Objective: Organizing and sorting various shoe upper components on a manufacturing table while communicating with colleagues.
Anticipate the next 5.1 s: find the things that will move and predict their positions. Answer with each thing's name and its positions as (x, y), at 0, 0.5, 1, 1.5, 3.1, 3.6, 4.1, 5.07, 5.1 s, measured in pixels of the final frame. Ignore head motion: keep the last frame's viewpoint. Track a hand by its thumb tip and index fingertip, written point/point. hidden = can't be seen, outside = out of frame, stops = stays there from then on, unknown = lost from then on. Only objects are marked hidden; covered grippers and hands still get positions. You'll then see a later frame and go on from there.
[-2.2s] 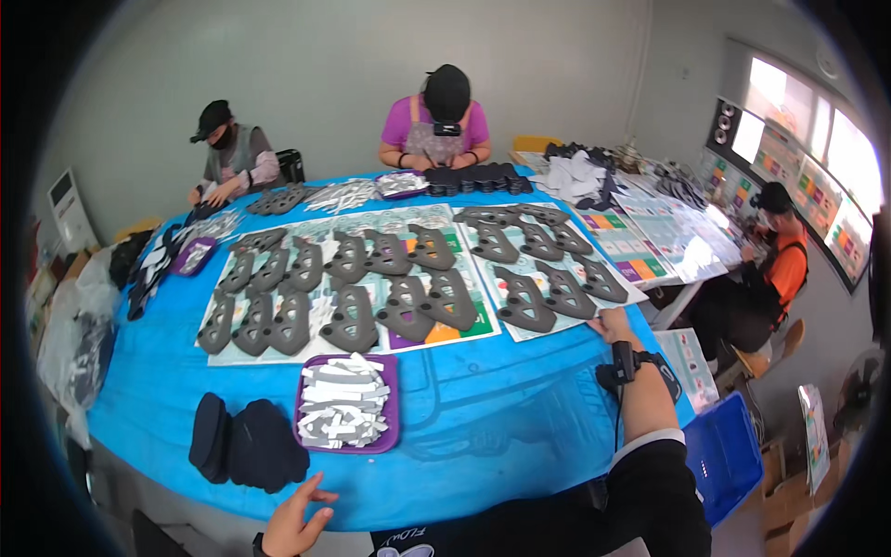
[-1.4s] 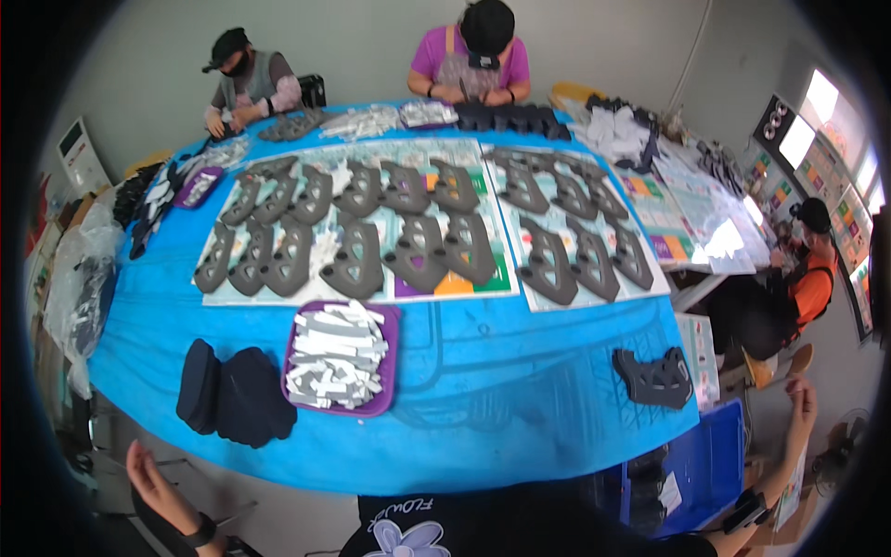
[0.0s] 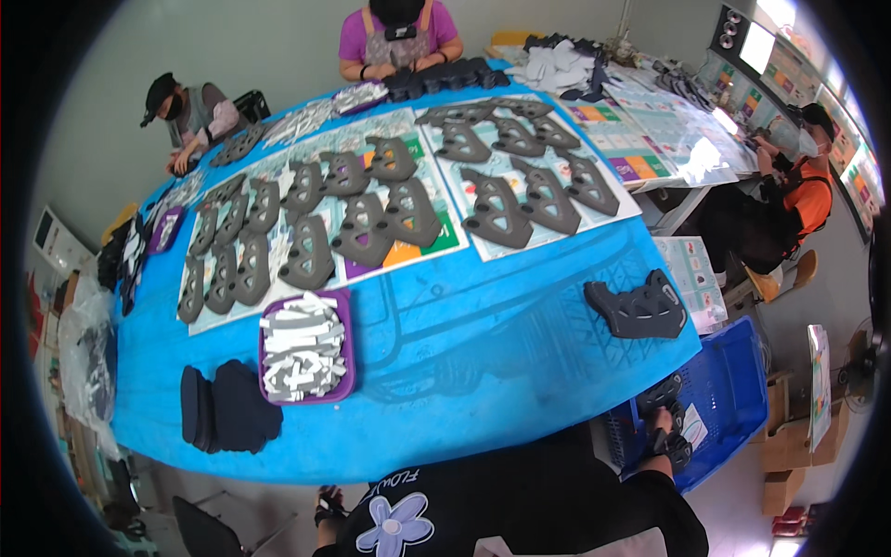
left hand: (328, 485)/(323, 475) (289, 427)/(281, 414) (242, 382)/(236, 373) (226, 383)/(222, 377) (134, 480)/(136, 481) outside/(183, 529) (155, 472)/(157, 532) outside outside
right hand: (665, 405)/(659, 410) (642, 405)/(641, 410) stops

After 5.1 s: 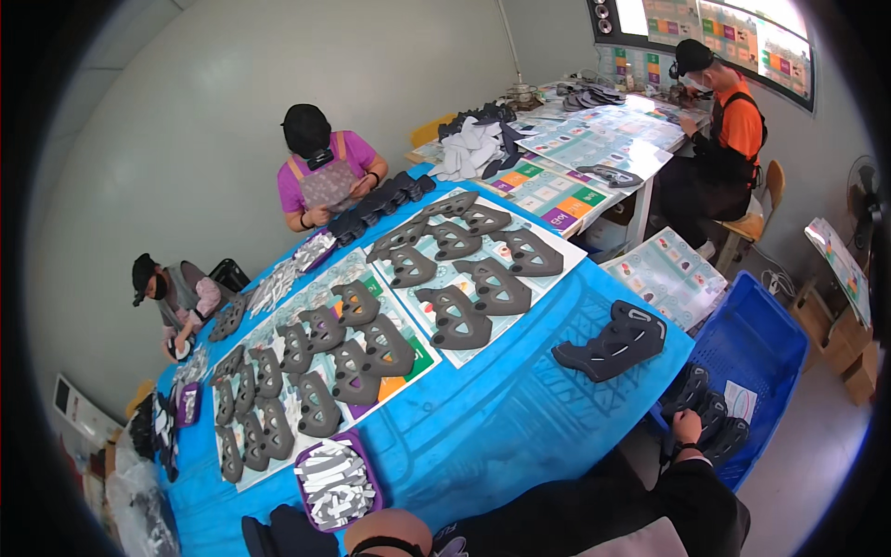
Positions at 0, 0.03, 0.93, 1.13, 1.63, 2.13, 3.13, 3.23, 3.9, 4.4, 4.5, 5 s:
left hand: outside outside outside (455, 524)/(423, 509) (464, 463)/(461, 442) (457, 466)/(447, 445) (446, 468)/(436, 458) (449, 468)/(438, 458) (463, 467)/(459, 455) (452, 462)/(450, 453) stops
right hand: (678, 410)/(680, 415) (679, 411)/(681, 416) (663, 434)/(671, 426) (663, 435)/(671, 427) (665, 436)/(670, 427) (669, 430)/(671, 424) stops

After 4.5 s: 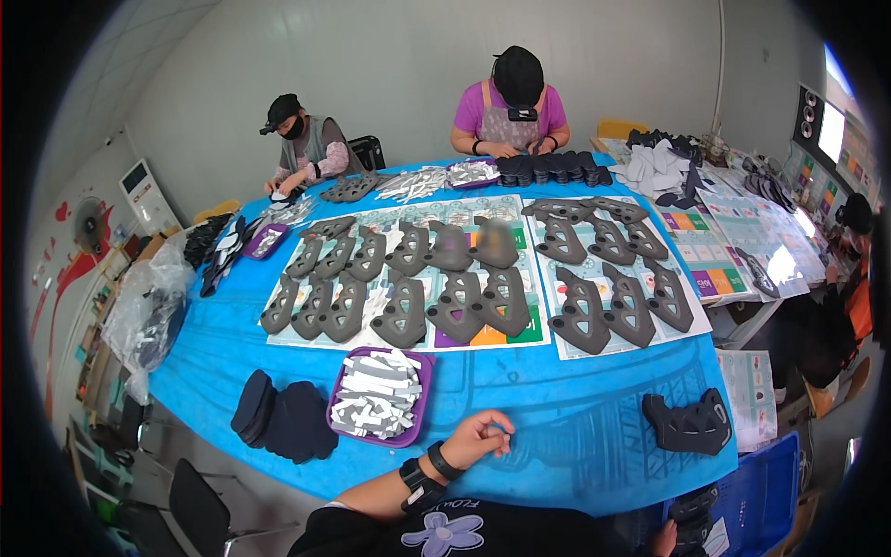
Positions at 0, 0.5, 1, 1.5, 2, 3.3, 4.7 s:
left hand: (503, 438)/(507, 429) (500, 438)/(500, 428) (486, 431)/(485, 419) (489, 419)/(488, 411) (481, 414)/(480, 413) (505, 477)/(523, 468) outside

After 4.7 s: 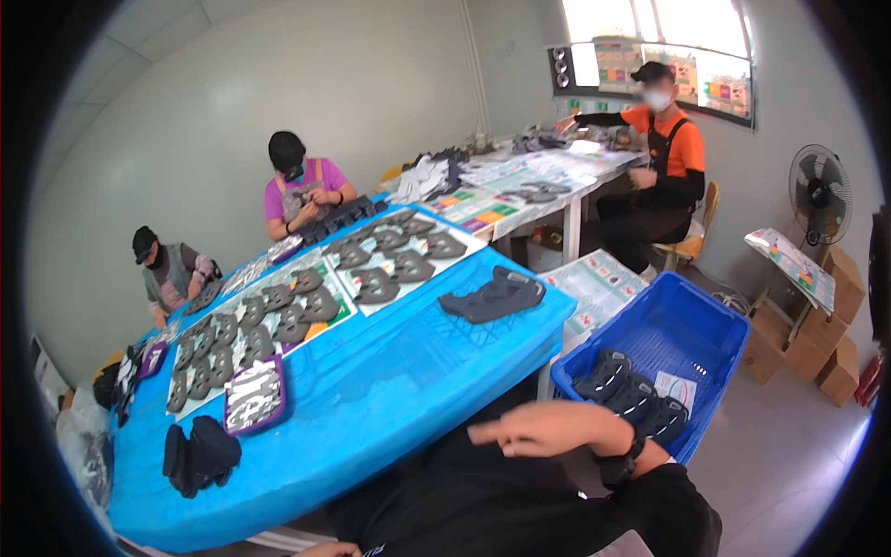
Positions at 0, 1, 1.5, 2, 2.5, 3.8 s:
left hand: outside/(355, 553) (377, 511)/(385, 483) (378, 505)/(386, 489) (336, 481)/(347, 473) (334, 501)/(347, 485) (347, 486)/(360, 478)
right hand: (512, 461)/(506, 454) (422, 497)/(400, 499) (430, 475)/(413, 471) (455, 414)/(443, 419) (457, 434)/(437, 431) (457, 439)/(444, 441)

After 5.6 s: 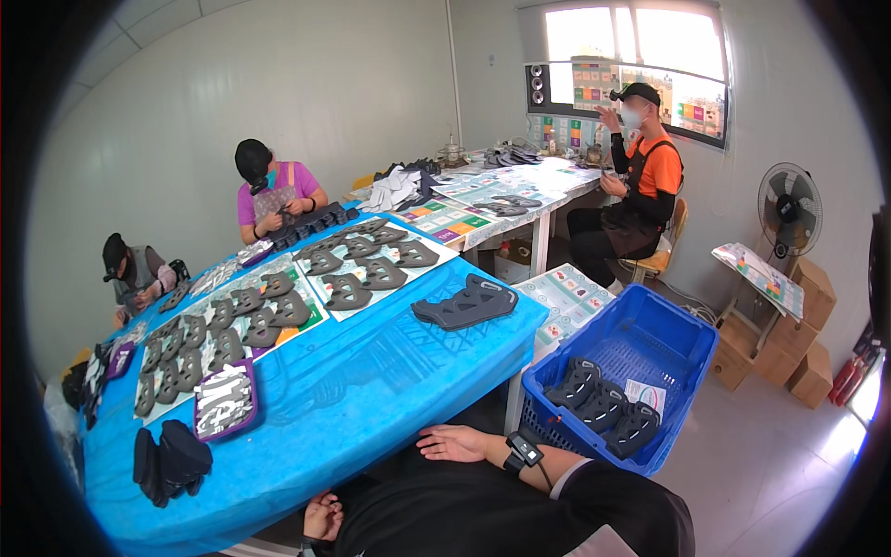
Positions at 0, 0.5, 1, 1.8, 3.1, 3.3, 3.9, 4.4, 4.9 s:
right hand: (435, 430)/(421, 433) (435, 429)/(421, 433) (434, 428)/(420, 432) (433, 436)/(415, 437) (430, 524)/(370, 484) (418, 554)/(343, 541) (466, 445)/(440, 437) (478, 375)/(498, 318) (448, 379)/(457, 324)

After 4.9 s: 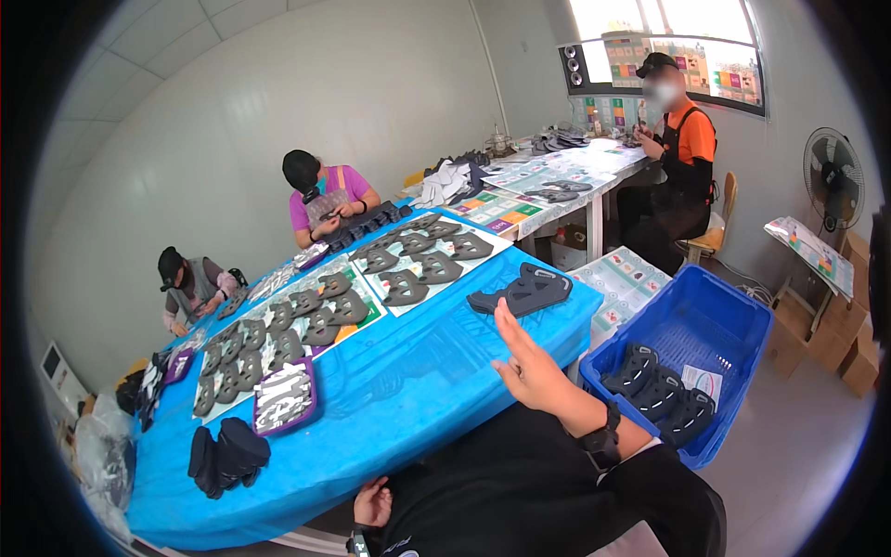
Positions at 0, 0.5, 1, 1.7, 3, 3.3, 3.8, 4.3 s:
right hand: (496, 367)/(503, 312) (473, 427)/(464, 423) (478, 424)/(468, 426) (480, 421)/(471, 424) (489, 388)/(508, 332) (480, 378)/(466, 355) (579, 502)/(572, 483) (594, 322)/(471, 369)

